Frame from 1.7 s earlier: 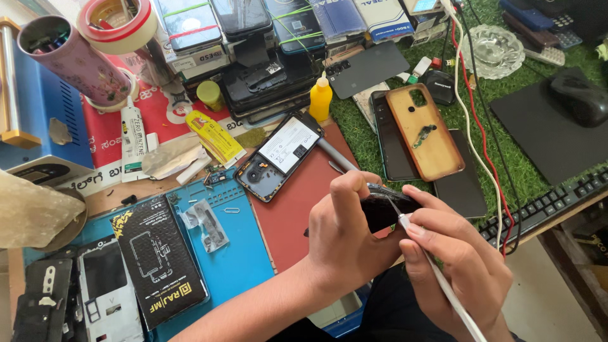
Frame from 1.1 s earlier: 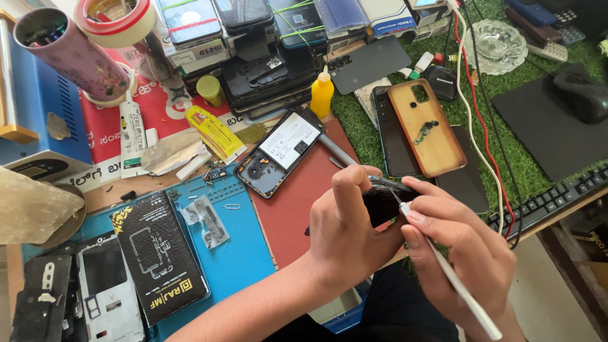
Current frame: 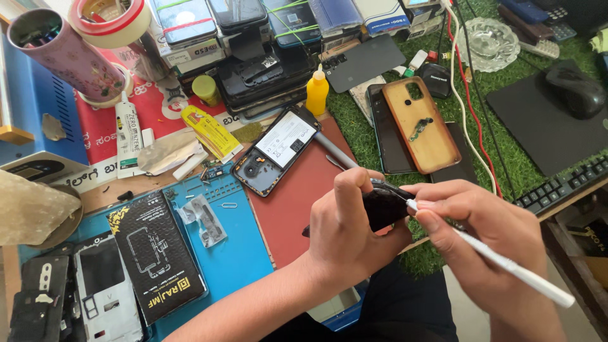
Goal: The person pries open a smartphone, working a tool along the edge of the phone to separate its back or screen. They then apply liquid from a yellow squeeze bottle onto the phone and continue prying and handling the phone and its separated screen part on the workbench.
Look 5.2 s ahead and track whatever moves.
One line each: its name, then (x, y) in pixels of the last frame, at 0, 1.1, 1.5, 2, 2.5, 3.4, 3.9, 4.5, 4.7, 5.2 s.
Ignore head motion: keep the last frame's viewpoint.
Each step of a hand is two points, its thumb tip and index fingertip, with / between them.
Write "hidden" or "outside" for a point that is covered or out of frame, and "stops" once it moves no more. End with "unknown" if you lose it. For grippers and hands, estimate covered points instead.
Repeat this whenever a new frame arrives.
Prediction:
black smartphone: (382, 206) (388, 237) (385, 237) (386, 231) (383, 226) (380, 215) (377, 211) (389, 220) (388, 219) (382, 214)
silver craft knife: (486, 251) (506, 280) (491, 258) (481, 279) (475, 274) (451, 239) (441, 220) (474, 243) (472, 252) (473, 228)
left hand: (410, 224)/(364, 185) (411, 255)/(379, 229) (402, 258)/(376, 237) (410, 256)/(383, 220) (407, 254)/(389, 214) (401, 241)/(393, 208) (408, 239)/(375, 192) (409, 242)/(381, 201) (406, 246)/(379, 201) (404, 243)/(397, 190)
right hand: (426, 215)/(429, 212) (437, 267)/(437, 260) (426, 256)/(432, 260) (416, 268)/(429, 252) (414, 264)/(426, 248) (404, 258)/(402, 250) (400, 236)/(396, 229) (426, 235)/(424, 223) (419, 249)/(425, 230) (423, 234)/(415, 229)

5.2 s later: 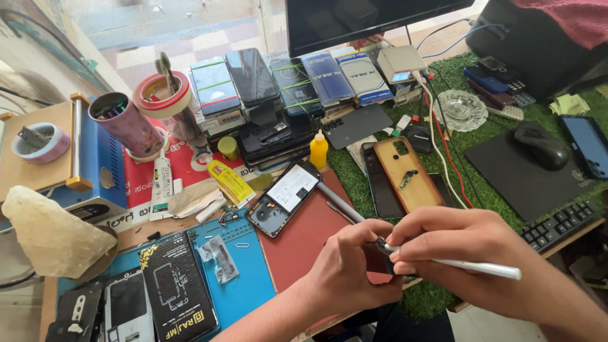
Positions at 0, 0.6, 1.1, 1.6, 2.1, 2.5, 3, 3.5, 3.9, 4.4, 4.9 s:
black smartphone: (379, 255) (386, 263) (387, 269) (384, 258) (361, 272) (347, 270) (341, 270) (348, 271) (351, 268) (344, 268) (338, 268)
silver craft knife: (452, 262) (421, 224) (424, 234) (397, 209) (386, 220) (355, 236) (346, 243) (332, 227) (343, 207) (357, 206) (350, 210)
left hand: (402, 284)/(392, 232) (401, 287)/(392, 231) (399, 291)/(386, 239) (391, 282)/(383, 231) (375, 279)/(351, 236) (365, 279)/(329, 246) (363, 274)/(332, 234) (367, 275)/(340, 232) (367, 275)/(337, 236) (365, 279)/(324, 243) (360, 283)/(318, 259)
right hand: (411, 269)/(404, 264) (388, 252)/(393, 237) (389, 270)/(408, 263) (383, 242)/(390, 229) (367, 243)/(358, 230) (343, 256)/(341, 244) (336, 260)/(337, 252) (336, 247)/(349, 244) (337, 238)/(343, 235) (346, 233)/(338, 234) (342, 236)/(331, 237)

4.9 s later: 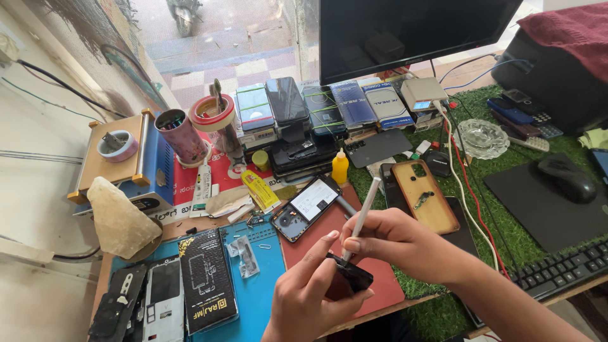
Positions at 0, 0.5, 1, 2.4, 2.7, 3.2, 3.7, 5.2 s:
black smartphone: (349, 276) (345, 276) (341, 276) (339, 280) (341, 278) (343, 279) (343, 274) (350, 303)
silver craft knife: (361, 218) (358, 224) (389, 249) (419, 251) (366, 259) stops
yellow squeeze bottle: (340, 168) (340, 168) (340, 168) (340, 168) (340, 168) (340, 168) (352, 163) (428, 304)
left hand: (369, 293)/(331, 264) (365, 288)/(329, 250) (367, 285)/(323, 253) (361, 285)/(326, 253) (371, 292)/(326, 253) (365, 286)/(328, 258) (364, 281)/(328, 254) (359, 313)/(341, 285)
right hand: (355, 244)/(344, 245) (342, 253)/(341, 249) (362, 266)/(354, 255) (382, 252)/(380, 237) (368, 263)/(354, 243) (350, 192)/(362, 168) (345, 165)/(348, 153) (416, 321)/(416, 280)

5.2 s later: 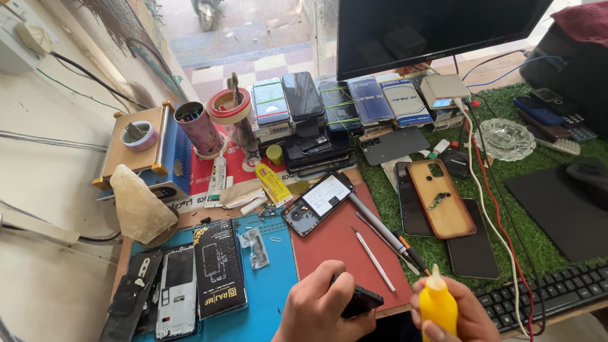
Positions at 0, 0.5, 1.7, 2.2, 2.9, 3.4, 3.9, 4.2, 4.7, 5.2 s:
black smartphone: (357, 299) (346, 301) (349, 291) (353, 292) (352, 283) (353, 276) (351, 279) (357, 276) (358, 275) (351, 275)
silver craft knife: (374, 259) (374, 259) (362, 292) (354, 280) (344, 266) (343, 259) (364, 220) (371, 200) (394, 205) (387, 196)
yellow squeeze bottle: (438, 306) (381, 256) (413, 276) (378, 272) (349, 246) (352, 237) (454, 215) (446, 325) (452, 335) (448, 312)
left hand: (366, 310)/(349, 281) (357, 301)/(331, 281) (365, 295)/(338, 267) (370, 293)/(344, 271) (374, 293)/(334, 253) (377, 283)/(349, 244) (348, 240)/(351, 234) (362, 237)/(363, 232) (383, 243)/(382, 244) (384, 243)/(385, 242)
right hand: (425, 323)/(427, 282) (374, 261)/(383, 240) (412, 302)/(392, 260) (399, 293)/(370, 259) (373, 268)/(344, 246) (374, 258)/(336, 231) (437, 228)/(448, 194) (431, 341)/(434, 297) outside/(458, 319) (440, 325)/(456, 298)

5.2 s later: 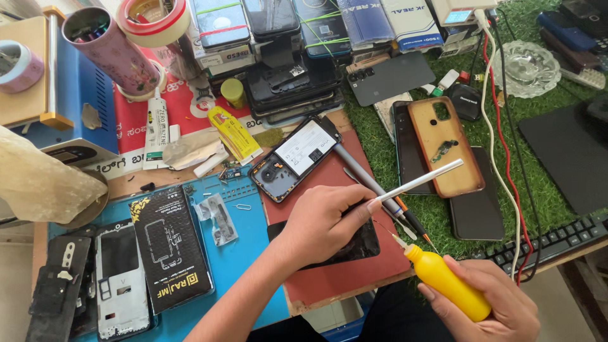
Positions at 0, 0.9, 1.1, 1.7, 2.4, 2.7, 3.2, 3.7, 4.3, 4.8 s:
silver craft knife: (416, 181) (417, 179) (416, 179) (415, 177) (413, 174) (413, 173) (414, 171) (416, 170) (414, 168) (404, 169)
yellow squeeze bottle: (448, 284) (451, 290) (452, 292) (457, 301) (464, 314) (466, 317) (463, 315) (462, 313) (459, 289) (403, 240)
left hand: (376, 206)/(376, 203) (376, 206)/(376, 203) (376, 207)/(376, 204) (375, 205)/(377, 202) (374, 203)/(375, 200) (375, 201)/(375, 198) (376, 201)/(376, 198) (378, 200)/(377, 199) (375, 198)/(374, 197) (368, 198)/(367, 194)
right hand: (429, 285)/(449, 259) (429, 292)/(450, 264) (432, 295)/(452, 265) (437, 302)/(457, 272) (445, 317)/(463, 287) (448, 321)/(464, 289) (444, 317)/(461, 289) (444, 317)/(460, 287) (452, 304)/(473, 268) (392, 252)/(406, 220)

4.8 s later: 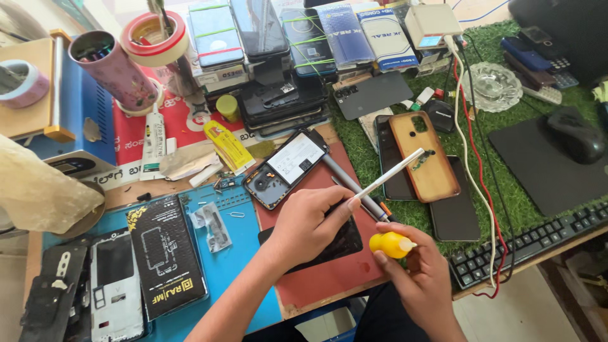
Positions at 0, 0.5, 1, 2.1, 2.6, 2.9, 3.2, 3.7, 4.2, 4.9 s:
black smartphone: (328, 245) (327, 244) (325, 244) (326, 240) (325, 237) (311, 223) (311, 221) (322, 221) stops
silver craft knife: (388, 176) (387, 177) (387, 176) (384, 172) (380, 168) (322, 124) (269, 126) (271, 136) stops
yellow squeeze bottle: (390, 245) (386, 242) (386, 242) (386, 238) (383, 237) (385, 237) (403, 243) (389, 249) (389, 263) (392, 270)
left hand: (356, 204)/(355, 201) (357, 204)/(356, 201) (356, 205)/(354, 201) (357, 200)/(356, 196) (353, 197)/(351, 195) (312, 168)/(315, 171) (284, 161)/(296, 166) (294, 168)/(300, 176) stops
right hand: (381, 257)/(392, 226) (390, 250)/(403, 217) (405, 239)/(413, 231) (404, 238)/(411, 227) (399, 233)/(405, 223) (371, 247)/(404, 213) (388, 247)/(400, 220) (378, 259)/(395, 230) (377, 271)/(393, 248) (381, 280)/(397, 255)

